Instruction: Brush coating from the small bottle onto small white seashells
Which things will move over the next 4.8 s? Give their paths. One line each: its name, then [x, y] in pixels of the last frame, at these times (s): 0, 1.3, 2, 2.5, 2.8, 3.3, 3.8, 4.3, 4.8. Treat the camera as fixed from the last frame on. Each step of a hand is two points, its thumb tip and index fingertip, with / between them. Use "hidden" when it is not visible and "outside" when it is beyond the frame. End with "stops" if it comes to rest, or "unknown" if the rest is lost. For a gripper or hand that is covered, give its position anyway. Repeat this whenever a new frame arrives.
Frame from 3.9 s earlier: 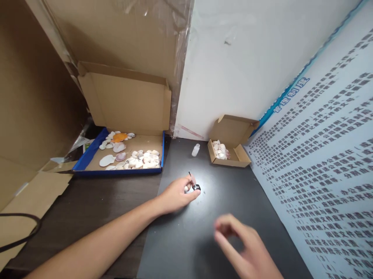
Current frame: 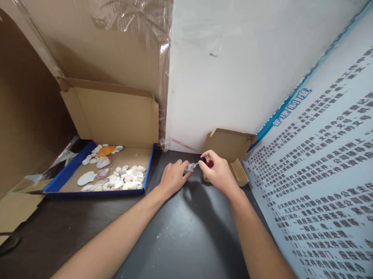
small white seashell: hidden hidden [177, 202] [176, 195] [175, 194] [176, 194] [177, 195] [178, 197] [178, 198]
black bottle cap with brush: [203, 160] [209, 170] [200, 195] [197, 200] [197, 202] stops
left hand: [191, 171]/[187, 169] [189, 169]/[187, 170] [176, 210]/[179, 202] [181, 202]/[175, 197] [181, 200]/[176, 199] [179, 201]/[175, 200] [179, 196]/[175, 199] [181, 199]/[177, 200] [181, 199]/[178, 200]
right hand: [201, 162]/[201, 161] [205, 169]/[210, 167] [195, 195]/[199, 191] [193, 203]/[196, 199] [194, 206]/[194, 201] [193, 206]/[194, 202] [195, 205]/[196, 200] stops

